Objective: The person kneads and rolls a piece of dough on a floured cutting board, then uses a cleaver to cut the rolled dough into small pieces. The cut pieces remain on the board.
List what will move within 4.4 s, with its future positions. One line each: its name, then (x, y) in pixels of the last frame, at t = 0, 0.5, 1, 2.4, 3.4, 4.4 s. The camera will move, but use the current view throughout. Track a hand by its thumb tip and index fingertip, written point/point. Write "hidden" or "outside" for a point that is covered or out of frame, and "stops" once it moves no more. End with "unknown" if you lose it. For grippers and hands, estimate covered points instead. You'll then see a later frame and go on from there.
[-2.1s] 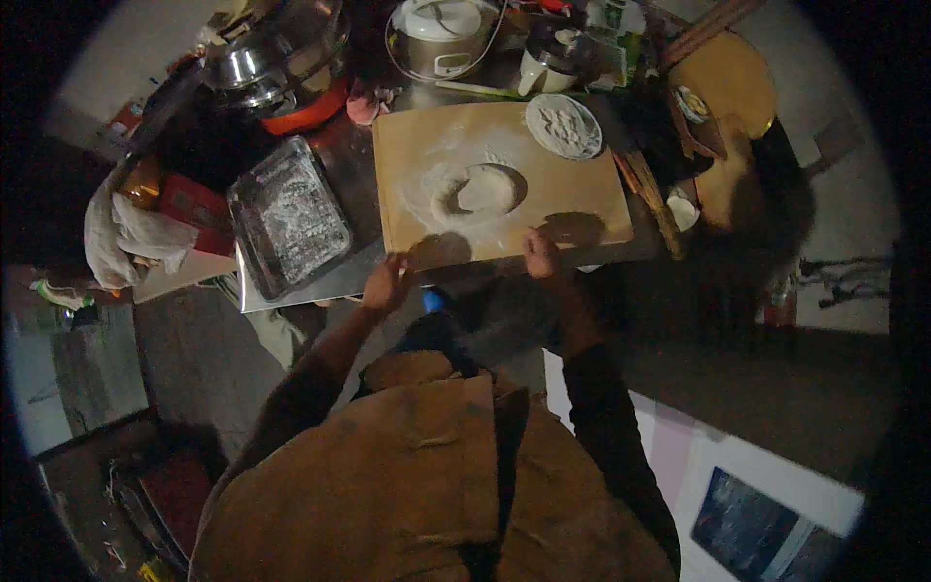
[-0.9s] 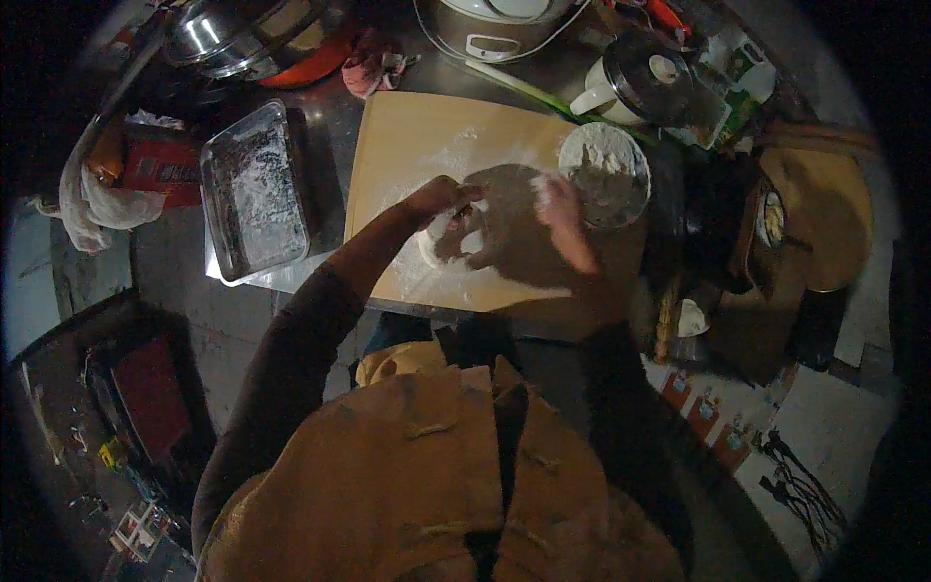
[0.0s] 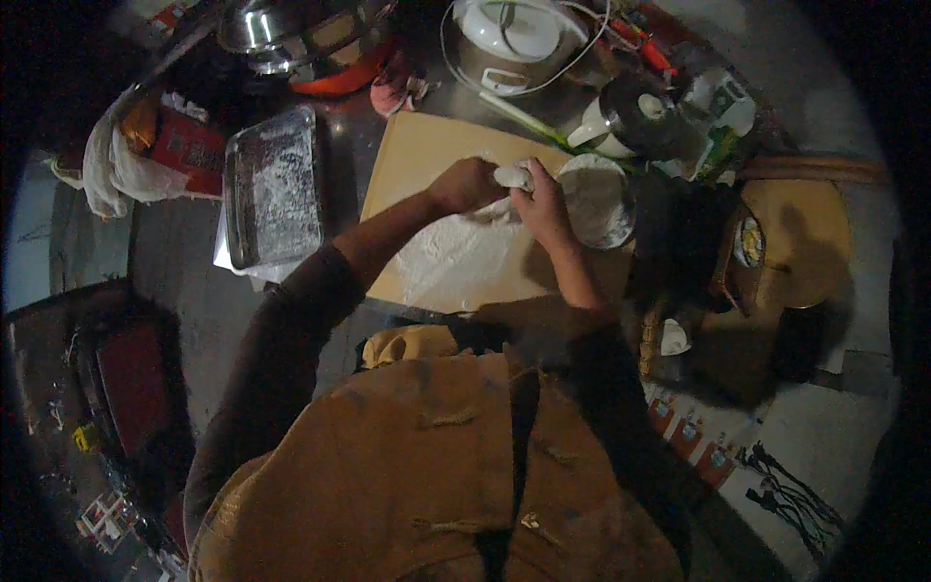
ring of white dough: (508, 182) (507, 205) (510, 196) (500, 215) (495, 225) (496, 243)
left hand: (507, 193)/(497, 183) (530, 201)/(521, 197) (530, 209)/(523, 208) (524, 225)/(519, 222) (518, 240)/(512, 235) (517, 252)/(511, 242)
right hand: (512, 189)/(519, 165) (512, 181)/(511, 170) (510, 176)/(509, 162) (502, 181)/(504, 164) (489, 197)/(495, 169) (501, 187)/(500, 168)

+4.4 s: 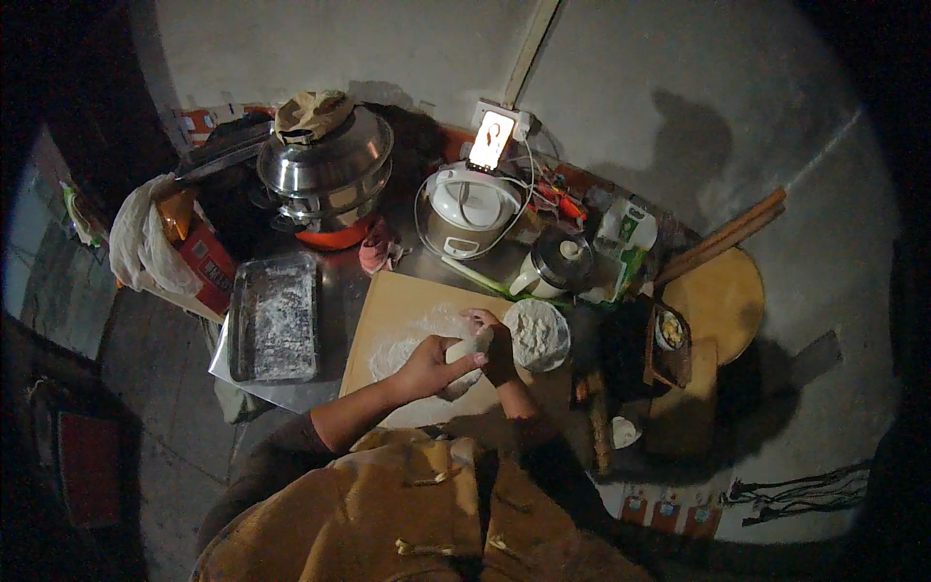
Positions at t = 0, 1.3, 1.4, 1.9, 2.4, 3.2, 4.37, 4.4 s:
ring of white dough: (465, 354) (465, 344) (466, 345) (465, 342) (466, 343) (471, 332) (457, 343) (458, 344)
left hand: (479, 362)/(473, 360) (478, 349)/(475, 352) (480, 347)/(475, 347) (479, 356)/(475, 353) (482, 360)/(478, 345) (482, 345)/(485, 338) (473, 358)/(468, 347) (473, 360)/(469, 347)

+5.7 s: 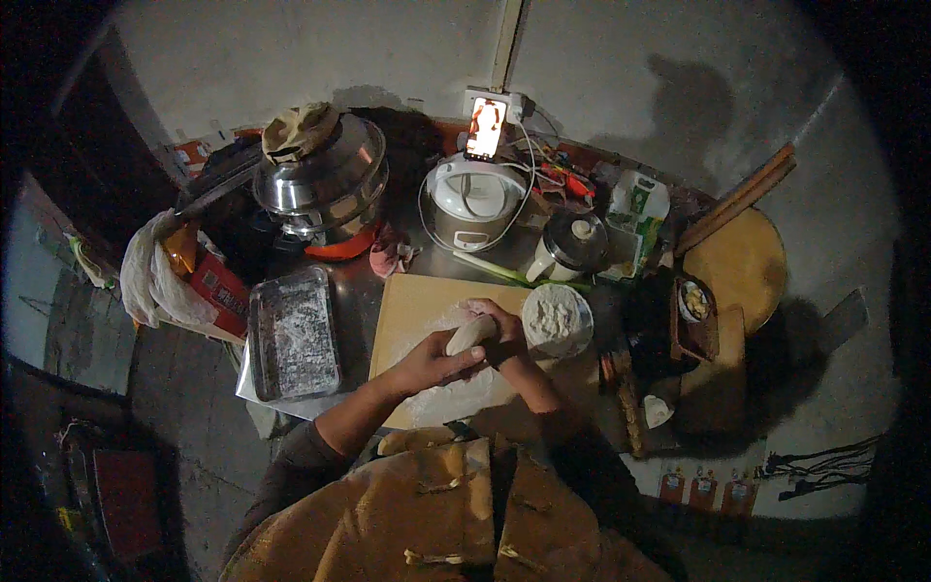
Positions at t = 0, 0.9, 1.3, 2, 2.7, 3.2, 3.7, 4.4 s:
ring of white dough: (470, 338) (470, 348) (470, 336) (484, 312) (480, 319) (489, 312) stops
left hand: (483, 347)/(481, 358) (481, 348)/(473, 360) (482, 346)/(479, 357) (486, 348)/(498, 332) (493, 369)/(494, 363) (490, 366)/(489, 354) (497, 374)/(500, 363) (501, 369)/(503, 358)
right hand: (466, 323)/(466, 302) (466, 324)/(465, 304) (468, 318)/(464, 302) (484, 309)/(482, 327) (461, 324)/(452, 315) (457, 318)/(461, 307) (462, 326)/(458, 317) (471, 310)/(466, 307)

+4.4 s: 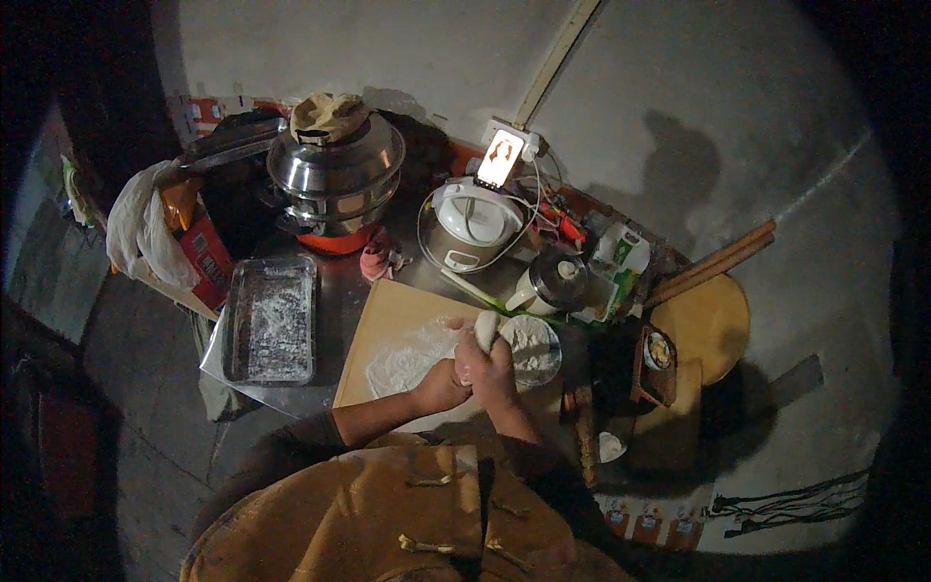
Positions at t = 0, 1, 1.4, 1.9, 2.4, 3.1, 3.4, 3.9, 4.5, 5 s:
ring of white dough: (484, 333) (461, 336) (488, 342) (458, 325) (482, 335) (479, 337) (464, 334) (483, 329) (457, 338) (461, 326)
left hand: (479, 384)/(482, 375) (477, 395)/(466, 392) (474, 390)/(462, 387) (472, 388)/(467, 384) (480, 396)/(482, 384) (473, 395)/(467, 391) (467, 397)/(460, 394) (479, 384)/(472, 377) (466, 397)/(469, 382) (452, 378)/(453, 352)
right hand: (471, 323)/(464, 320) (500, 311)/(477, 322) (540, 303)/(511, 291) (493, 310)/(470, 316) (474, 323)/(461, 326) (470, 329)/(458, 332) (478, 320)/(459, 325) (462, 332)/(458, 321) (439, 344)/(428, 345) (445, 340)/(441, 326)

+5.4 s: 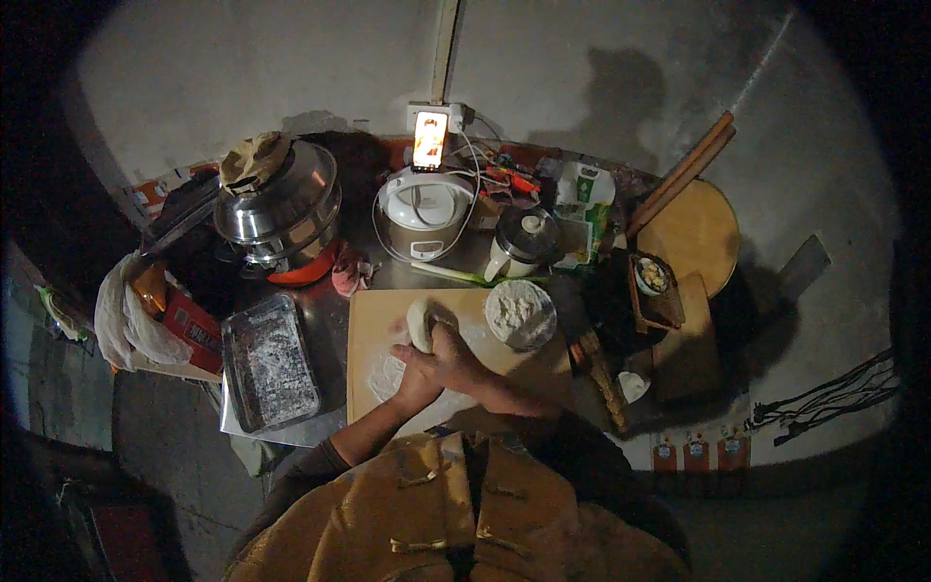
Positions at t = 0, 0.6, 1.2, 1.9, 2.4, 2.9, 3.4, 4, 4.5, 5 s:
ring of white dough: (419, 327) (449, 308) (441, 317) (438, 344) (463, 315) (434, 324) (421, 304) (448, 323) (452, 320) (440, 353)
left hand: (457, 375)/(451, 375) (460, 372)/(458, 365) (475, 370)/(474, 359) (477, 375)/(465, 376) (497, 324)/(486, 345) (476, 314)/(475, 332) (459, 317)/(467, 302) (463, 359)/(451, 366) (462, 367)/(455, 360) (461, 378)/(446, 386)
right hand: (401, 336)/(400, 319) (433, 305)/(421, 306) (443, 307)/(441, 297) (453, 286)/(449, 310) (487, 303)/(442, 309) (445, 353)/(442, 331) (456, 310)/(461, 334) (465, 266)/(449, 284) (428, 303)/(423, 314) (458, 287)/(443, 308)

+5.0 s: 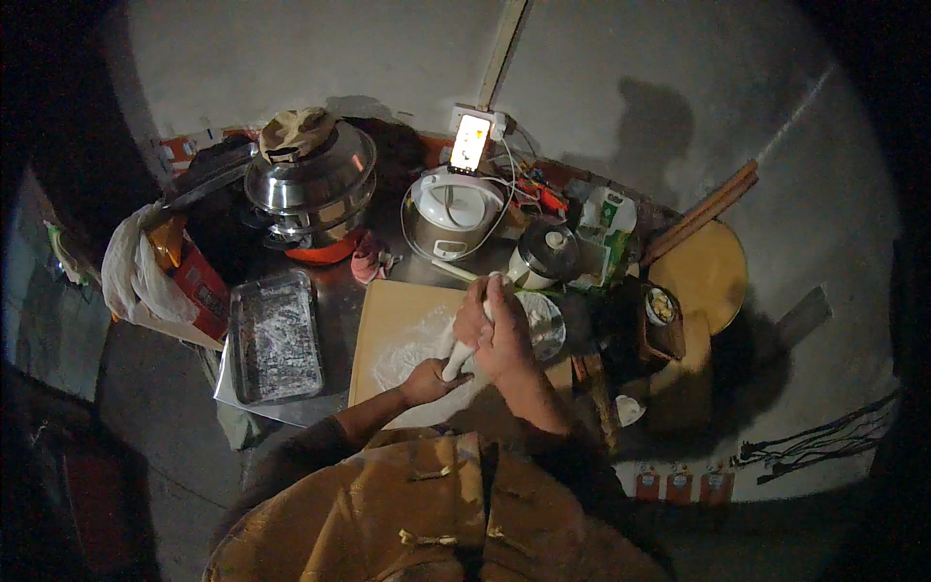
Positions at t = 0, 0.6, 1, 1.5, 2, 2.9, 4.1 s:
ring of white dough: (458, 349) (428, 334) (461, 330) (439, 328) (454, 316) (454, 344) (456, 335)
left hand: (470, 378)/(454, 384) (470, 367)/(465, 363) (483, 378)/(472, 383) (478, 360)/(499, 327) (414, 264)/(471, 288) (452, 376)/(449, 376) (457, 266)/(465, 296)
right hand: (493, 286)/(475, 304) (443, 314)/(441, 339) (466, 286)/(441, 295) (427, 361)/(426, 334) (433, 330)/(435, 349) (489, 273)/(469, 297) (443, 355)/(447, 350)

